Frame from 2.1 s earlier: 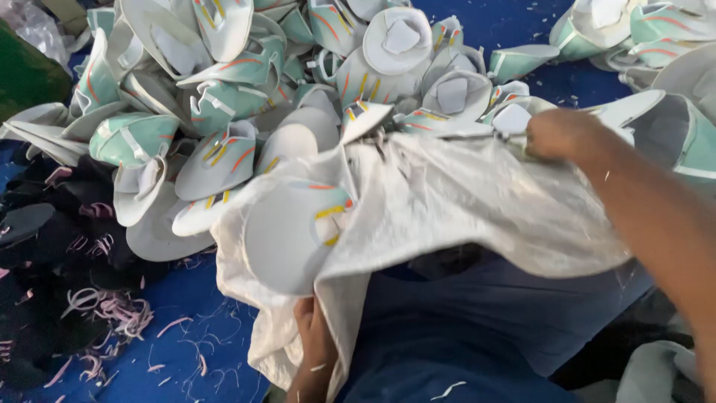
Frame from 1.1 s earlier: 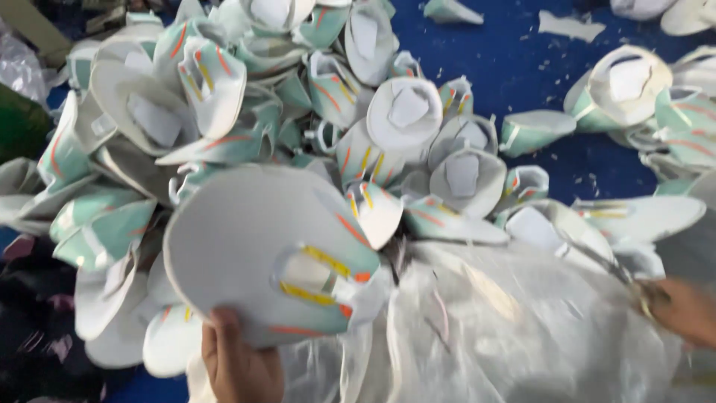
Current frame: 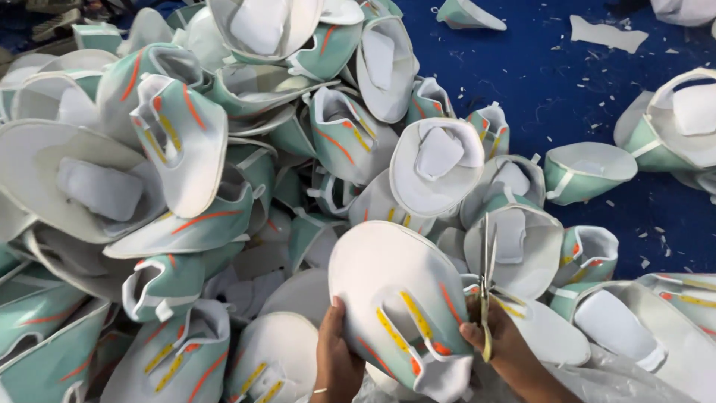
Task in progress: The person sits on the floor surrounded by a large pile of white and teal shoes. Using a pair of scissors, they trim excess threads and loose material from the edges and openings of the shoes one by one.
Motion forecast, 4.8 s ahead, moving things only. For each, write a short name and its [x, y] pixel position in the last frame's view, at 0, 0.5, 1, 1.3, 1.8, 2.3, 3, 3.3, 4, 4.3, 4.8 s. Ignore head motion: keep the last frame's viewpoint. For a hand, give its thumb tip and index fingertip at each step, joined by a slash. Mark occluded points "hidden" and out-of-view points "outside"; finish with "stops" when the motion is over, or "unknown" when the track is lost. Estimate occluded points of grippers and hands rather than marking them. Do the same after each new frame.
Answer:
scissors with brass handles: [486, 285] [459, 296] [488, 264] [469, 298] [434, 312] [430, 311] [461, 310] [512, 275] [488, 290] [467, 305] [507, 266]
white and teal shoe upper: [401, 308] [388, 305] [392, 268] [359, 258] [369, 272] [361, 275] [349, 277] [436, 305] [401, 287] [355, 266] [418, 292]
left hand: [330, 303]/[358, 293] [329, 296]/[356, 292] [363, 306]/[376, 312] [341, 319]/[357, 324] [359, 325]/[356, 297] [341, 323]/[339, 296] [335, 323]/[330, 301] [416, 373]/[421, 367] [357, 341]/[377, 301] [362, 326]/[367, 306] [385, 343]/[389, 324]
right hand: [462, 326]/[464, 296] [437, 343]/[438, 298] [466, 304]/[463, 285] [458, 341]/[466, 303] [452, 346]/[454, 312] [448, 344]/[447, 307] [452, 348]/[462, 336] [533, 313]/[473, 284] [473, 344]/[461, 316] [458, 349]/[466, 316] [471, 312]/[475, 285]

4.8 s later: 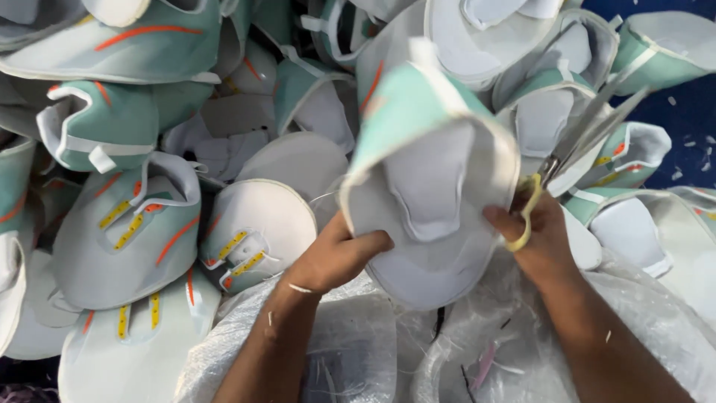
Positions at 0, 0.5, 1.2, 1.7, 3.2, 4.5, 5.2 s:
scissors with brass handles: [550, 168] [489, 156] [495, 153] [486, 155] [449, 220] [545, 141] [610, 154]
white and teal shoe upper: [431, 185] [413, 194] [415, 193] [396, 181] [397, 173] [425, 166] [472, 188]
left hand: [383, 235]/[389, 216] [396, 219]/[401, 186] [389, 215]/[388, 210] [366, 180]/[371, 174] [372, 176]/[373, 174] [380, 173]/[329, 131] [452, 254]/[446, 206]
right hand: [490, 215]/[501, 186] [461, 197]/[467, 192] [468, 192]/[472, 187] [469, 202]/[470, 194] [470, 260]/[490, 234] [496, 184]/[507, 177] [525, 179]/[540, 176]

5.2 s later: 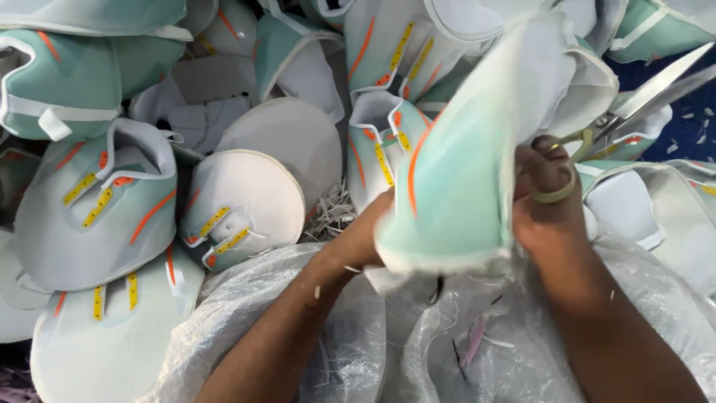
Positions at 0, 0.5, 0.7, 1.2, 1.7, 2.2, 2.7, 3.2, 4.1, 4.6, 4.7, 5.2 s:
scissors with brass handles: [606, 125] [630, 128] [605, 131] [539, 139] [513, 144] [435, 209] [445, 177] [450, 176] [459, 173] [462, 158] [457, 157] [448, 164]
white and teal shoe upper: [464, 162] [484, 180] [449, 168] [436, 187] [287, 113] [305, 132] [336, 142] [469, 181] [296, 140] [288, 120] [289, 124] [353, 236]
left hand: [444, 230]/[438, 181] [427, 276]/[462, 210] [430, 234]/[439, 204] [409, 199]/[419, 155] [354, 174]/[357, 153] [342, 174]/[342, 152] [349, 160]/[346, 132] [364, 161]/[361, 132] [351, 153]/[354, 128] [343, 153]/[351, 134] [347, 152]/[354, 135] [311, 163]/[328, 145]
right hand: [518, 152]/[534, 149] [546, 148]/[552, 144] [520, 154]/[528, 147] [475, 187]/[484, 182] [465, 192]/[470, 190] [474, 268]/[416, 254] [440, 224]/[441, 233] [447, 215]/[453, 181] [443, 217]/[450, 222] [441, 198]/[443, 206] [438, 199]/[439, 207] [436, 204]/[438, 210]

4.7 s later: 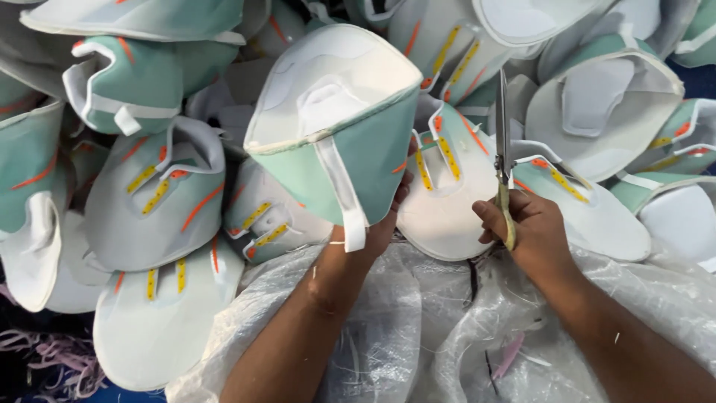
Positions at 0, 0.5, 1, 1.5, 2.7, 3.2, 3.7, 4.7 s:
scissors with brass handles: [502, 166] [492, 172] [480, 216] [467, 221] [607, 198] [596, 160] [557, 190] [556, 137]
white and teal shoe upper: [336, 129] [391, 241] [359, 269] [388, 265] [508, 104] [368, 73] [478, 110] [530, 276]
left hand: [391, 157]/[398, 141] [355, 168]/[371, 149] [286, 159]/[311, 137] [291, 183]/[287, 135] [431, 170]/[433, 165] [387, 145]/[382, 122] [365, 136]/[355, 116] [446, 242]/[469, 216]
right hand: [480, 208]/[481, 216] [477, 213]/[479, 219] [460, 262]/[476, 237] [468, 251]/[493, 246] [515, 212]/[548, 194] [532, 190]/[547, 183] [522, 188]/[524, 186] [506, 192]/[504, 201]

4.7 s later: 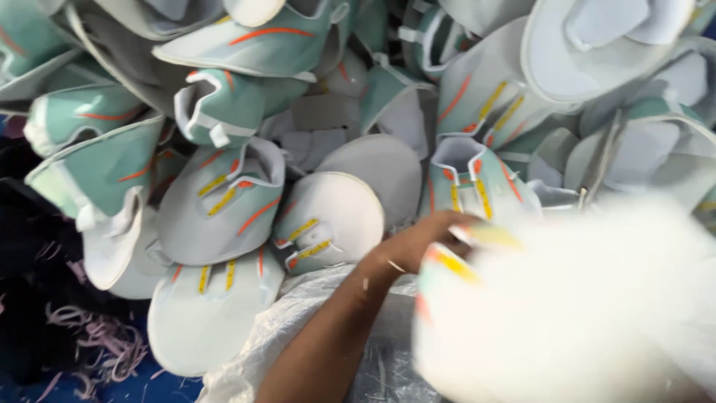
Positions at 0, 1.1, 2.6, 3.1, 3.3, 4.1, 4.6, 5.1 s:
scissors with brass handles: [593, 179] [578, 208] [589, 198] [545, 218] [504, 224] [506, 256] [541, 231] [548, 222]
white and teal shoe upper: [475, 185] [481, 212] [500, 171] [453, 237] [447, 264] [417, 275] [417, 269] [589, 262]
left hand: [477, 265]/[502, 243] [495, 209]/[464, 166] [432, 172]/[457, 154] [417, 144]/[419, 115] [420, 147]/[419, 116] [409, 250]/[401, 214] [493, 234]/[473, 178] [475, 222]/[486, 183]
right hand: [539, 227]/[536, 236] [528, 237]/[535, 233] [534, 234]/[535, 219] [523, 271]/[502, 244] [513, 280]/[499, 274] [505, 293]/[516, 280] [514, 266]/[516, 257] [532, 255]/[533, 253]

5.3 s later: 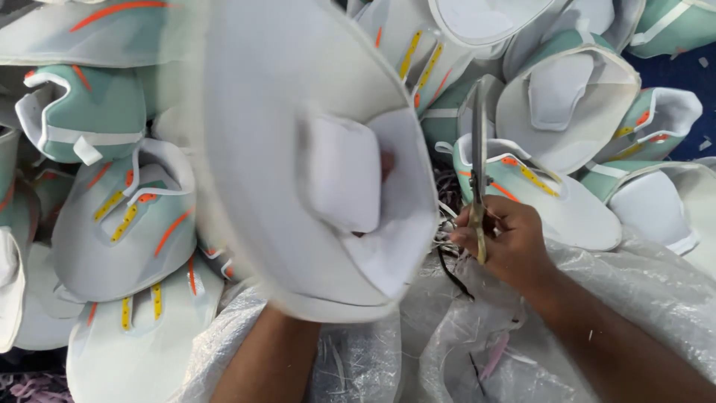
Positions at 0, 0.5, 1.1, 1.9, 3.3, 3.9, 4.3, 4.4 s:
scissors with brass handles: [478, 181] [467, 188] [530, 151] [510, 158] [447, 258] [520, 156] [492, 154] [469, 160]
white and teal shoe upper: [313, 162] [325, 128] [493, 309] hidden hidden hidden hidden hidden
white and teal shoe upper: [543, 196] [543, 196] [543, 196] [499, 190] [372, 118] [409, 148] [409, 166] [410, 166]
left hand: [386, 185]/[386, 152] [329, 153]/[325, 132] [415, 246]/[441, 216] [405, 192]/[390, 155] [317, 133]/[316, 118] [366, 148]/[370, 132] [385, 178]/[340, 125] [394, 196]/[387, 149]
right hand: [452, 235]/[461, 226] [449, 248]/[450, 220] [544, 165]/[498, 180] [521, 193]/[531, 182] [460, 285]/[416, 284] [481, 199]/[486, 191] [460, 197]/[464, 192] [449, 201]/[454, 196]

